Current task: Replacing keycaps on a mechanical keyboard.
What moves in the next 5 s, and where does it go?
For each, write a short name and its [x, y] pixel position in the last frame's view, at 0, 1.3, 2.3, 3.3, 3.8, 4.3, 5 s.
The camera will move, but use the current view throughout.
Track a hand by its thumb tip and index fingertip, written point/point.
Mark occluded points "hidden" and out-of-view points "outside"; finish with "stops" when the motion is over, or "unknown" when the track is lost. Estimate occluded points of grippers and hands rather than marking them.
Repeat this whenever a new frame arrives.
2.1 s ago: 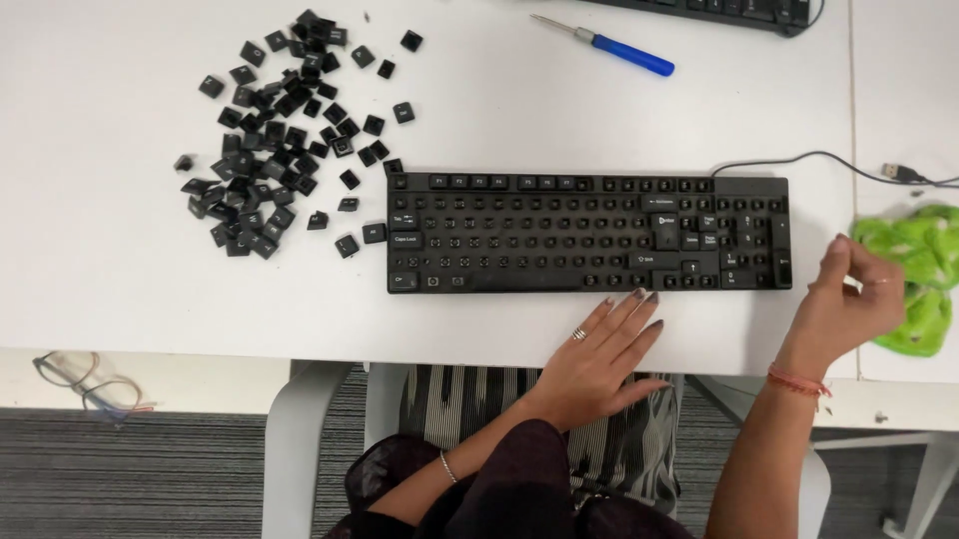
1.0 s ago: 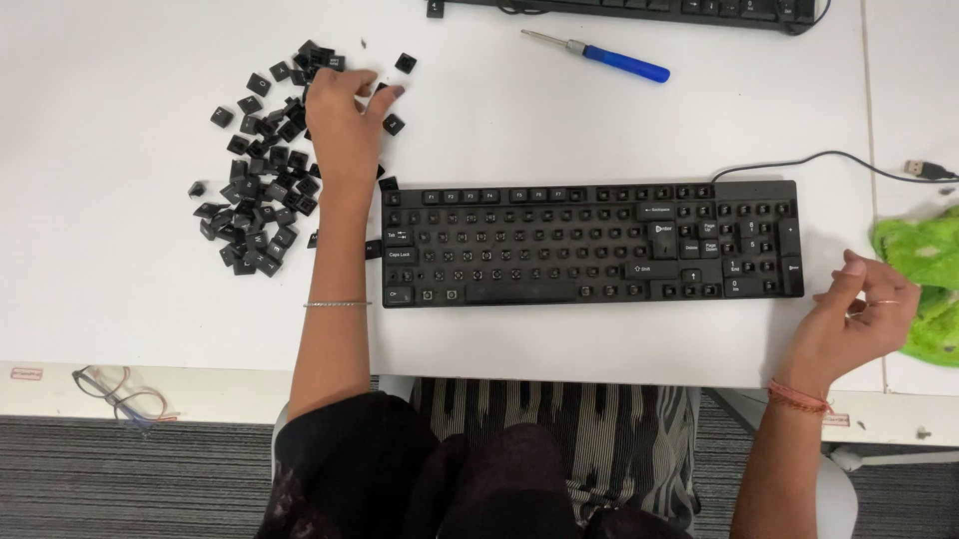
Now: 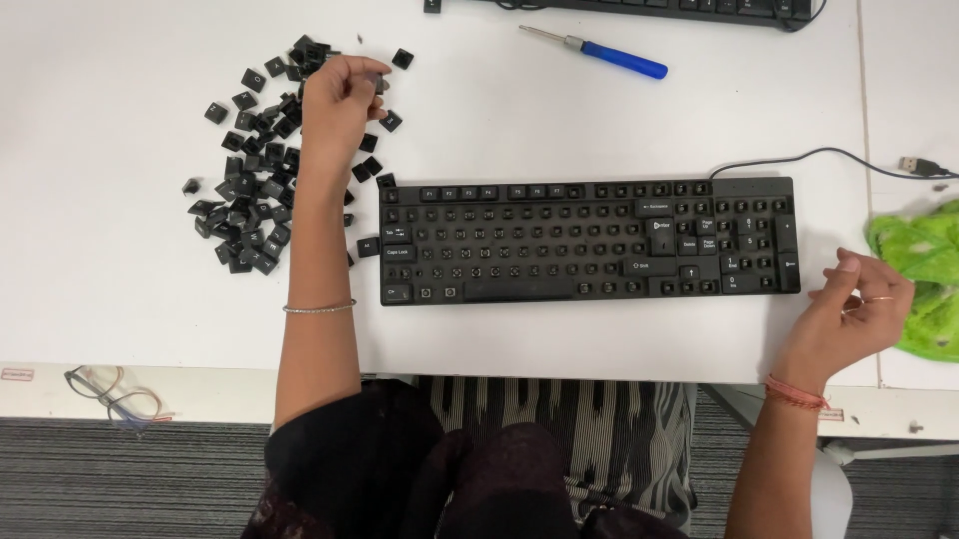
black Esc keycap: [378, 84] [512, 265] [361, 216] [361, 214] [374, 218] [383, 238] [389, 215]
left hand: [373, 84]/[386, 67] [513, 271]/[522, 252] [444, 293]/[377, 263] [447, 297]/[399, 268] [447, 302]/[401, 273] [449, 311]/[403, 284] [441, 306]/[388, 268]
right hand: [846, 273]/[829, 263] [563, 297]/[568, 269] [400, 216]/[398, 201] [392, 210]/[391, 208] [405, 212]/[403, 213] [404, 219]/[406, 209] [807, 284]/[828, 263]

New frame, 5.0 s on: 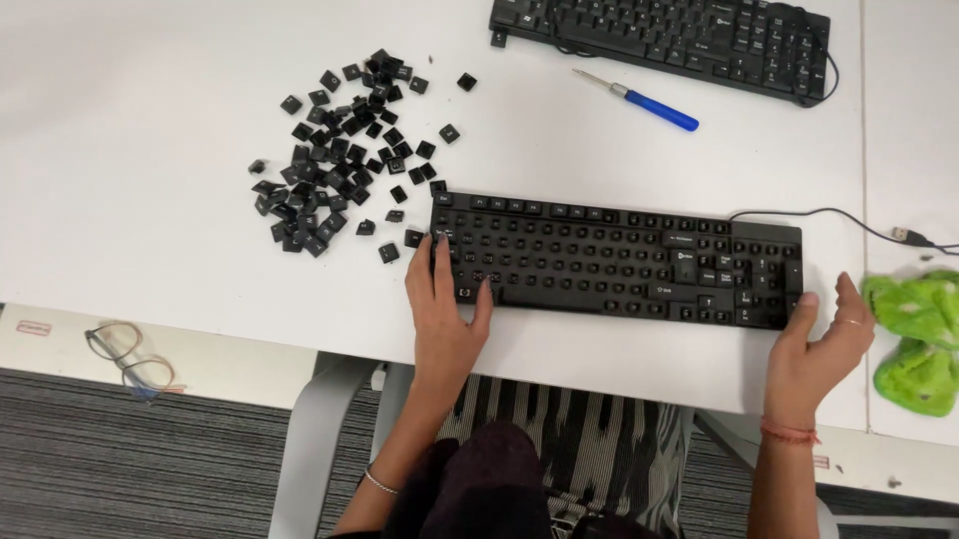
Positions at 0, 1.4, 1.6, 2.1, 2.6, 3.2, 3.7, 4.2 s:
black keyboard with missing keycaps: [616, 262] [632, 276] stops
black 2 keycap: hidden hidden hidden [366, 117] [374, 111] [413, 146] [428, 167] [528, 303]
left hand: [482, 283]/[443, 241] [334, 106]/[354, 92] [342, 101]/[350, 92] [361, 116]/[359, 108] [381, 125]/[371, 93] [427, 148]/[409, 143] [427, 177]/[419, 167] [520, 312]/[520, 295]
right hand: [807, 299]/[825, 282] [857, 326]/[833, 310] [858, 329]/[836, 312] [844, 337]/[834, 319] [853, 321]/[827, 306] [863, 322]/[833, 313] [863, 329]/[842, 317] [542, 321]/[548, 292]

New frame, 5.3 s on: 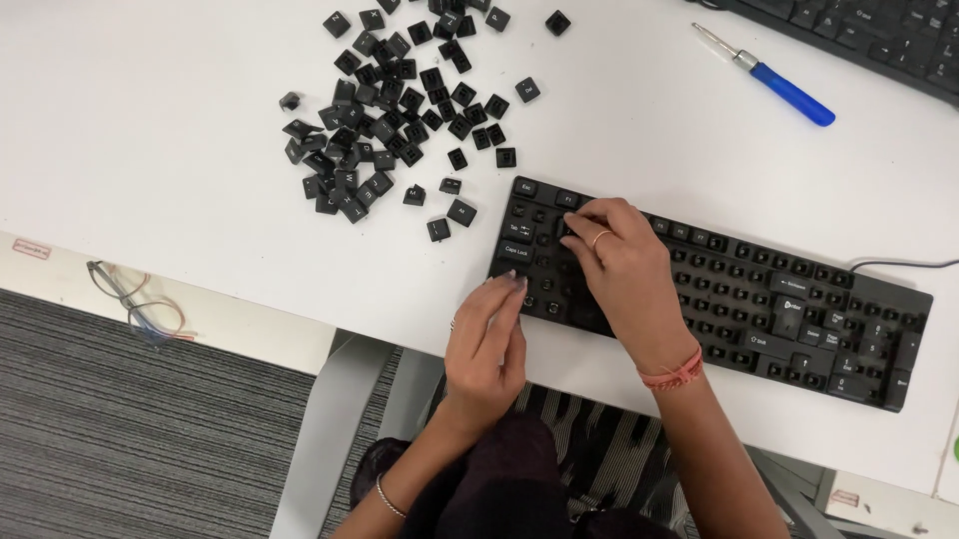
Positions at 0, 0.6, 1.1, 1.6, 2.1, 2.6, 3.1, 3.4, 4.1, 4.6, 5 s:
left hand: [512, 316]/[520, 286] [537, 351]/[538, 336] [539, 352]/[545, 326] [537, 345]/[544, 324] [535, 343]/[543, 323] stops
right hand: [567, 241]/[570, 217] [564, 234]/[569, 211] [576, 232]/[573, 215] [570, 225]/[568, 216] [565, 215]/[577, 233] [570, 218]/[571, 225] [562, 213]/[577, 214] [568, 212]/[576, 205] [572, 218]/[583, 204] [564, 215]/[577, 204] [562, 213]/[575, 206]

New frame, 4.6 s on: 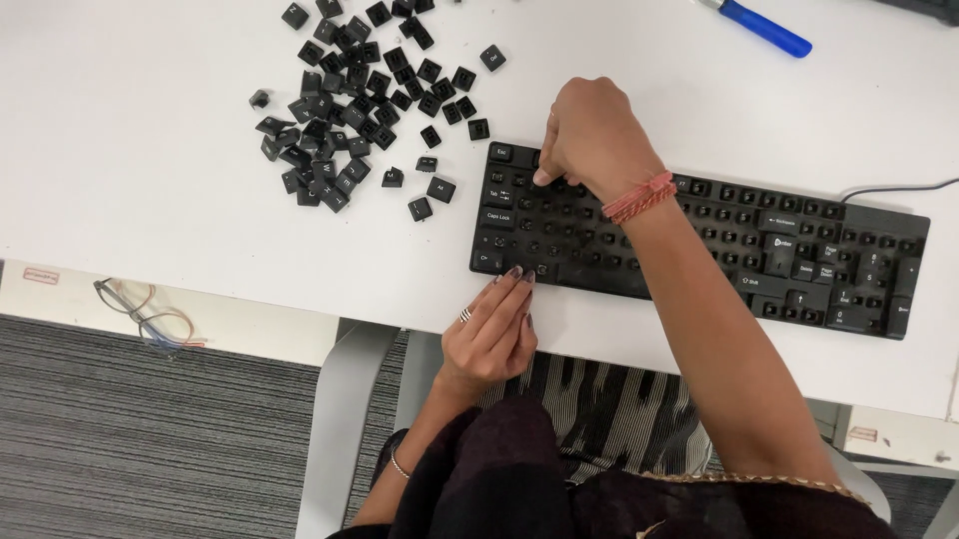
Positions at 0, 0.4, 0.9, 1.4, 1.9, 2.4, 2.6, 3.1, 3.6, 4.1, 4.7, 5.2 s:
black 3 keycap: hidden hidden hidden hidden hidden [469, 59] [476, 59] [481, 74] [579, 158] [586, 155] [614, 164] [950, 344]
left hand: [521, 307]/[526, 289] [520, 306]/[527, 289] [521, 309]/[526, 291] [529, 314]/[533, 294] [471, 83]/[466, 63] [457, 54]/[462, 35] [466, 50]/[477, 34] [481, 89]/[499, 44] [553, 160]/[588, 132] [551, 155]/[583, 145] [574, 162]/[622, 126] [704, 256]/[731, 232]
right hand: [543, 178]/[555, 165] [541, 176]/[553, 167] [548, 179]/[559, 166] [732, 241]/[742, 248] [808, 283]/[813, 289] [809, 280]/[817, 284] [807, 277]/[815, 281] [806, 283]/[812, 290] [593, 172]/[607, 138] [594, 170]/[608, 148] [626, 180]/[640, 163] [938, 352]/outside

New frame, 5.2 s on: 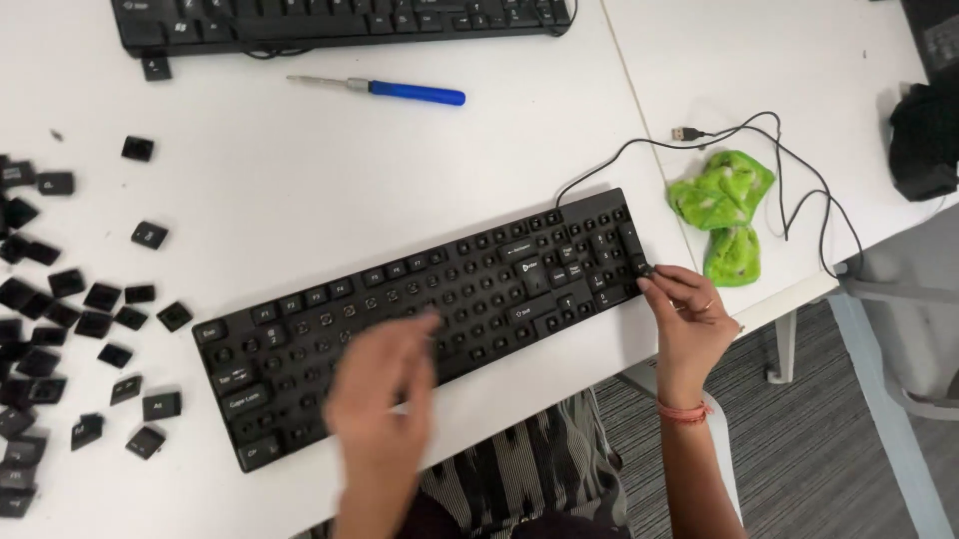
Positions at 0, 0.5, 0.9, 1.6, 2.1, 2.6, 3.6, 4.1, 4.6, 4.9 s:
left hand: [419, 349]/[422, 321] [558, 402]/[560, 374] [554, 405]/[558, 376] [558, 402]/[558, 375] [557, 402]/[554, 380] [555, 403]/[552, 382] [557, 402]/[556, 376] [551, 402]/[551, 376] stops
right hand: [644, 282]/[656, 270] [643, 284]/[656, 272] [640, 282]/[651, 270] [642, 278]/[650, 269] [643, 283]/[641, 274] [661, 285]/[638, 262] [670, 274]/[638, 259] [653, 276]/[642, 269] [364, 264]/[352, 251] [182, 268]/[124, 245]

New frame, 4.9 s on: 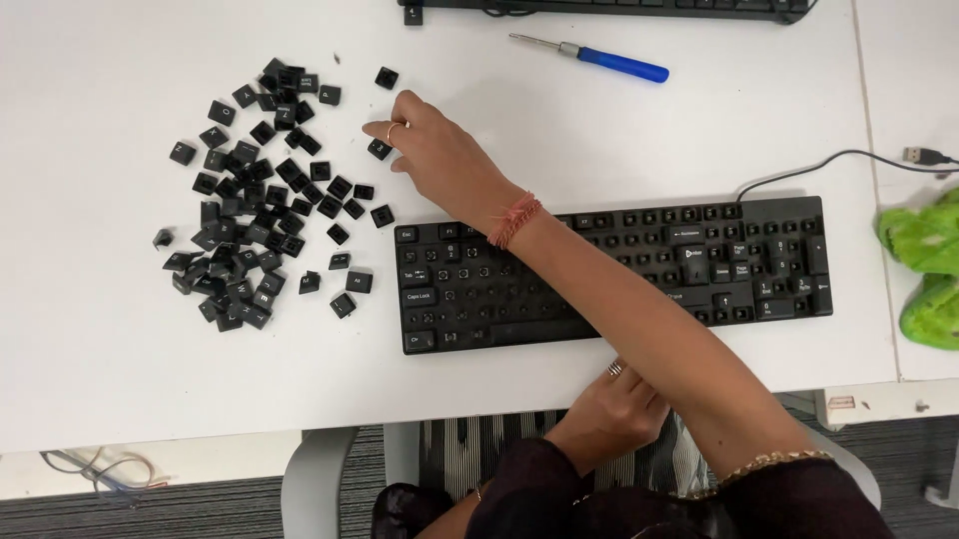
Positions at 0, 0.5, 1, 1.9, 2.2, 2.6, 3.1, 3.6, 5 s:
black Del keycap: [379, 147] [428, 199] [836, 328] [810, 311] [812, 312] [815, 312] [822, 318] stops
left hand: [660, 392]/[665, 372] [659, 397]/[665, 370] [665, 386]/[665, 362] [660, 374]/[663, 355] [661, 373]/[663, 351] [664, 378]/[667, 354] [661, 381]/[666, 360] [662, 381]/[661, 359] [366, 210]/[369, 179]
right hand: [398, 164]/[370, 132] [433, 206]/[429, 189] [821, 335]/[838, 312] [815, 322]/[808, 308] [813, 321]/[807, 311] [834, 326]/[810, 321] [861, 303]/[865, 298] [881, 276]/[846, 278] [862, 288]/[836, 264]

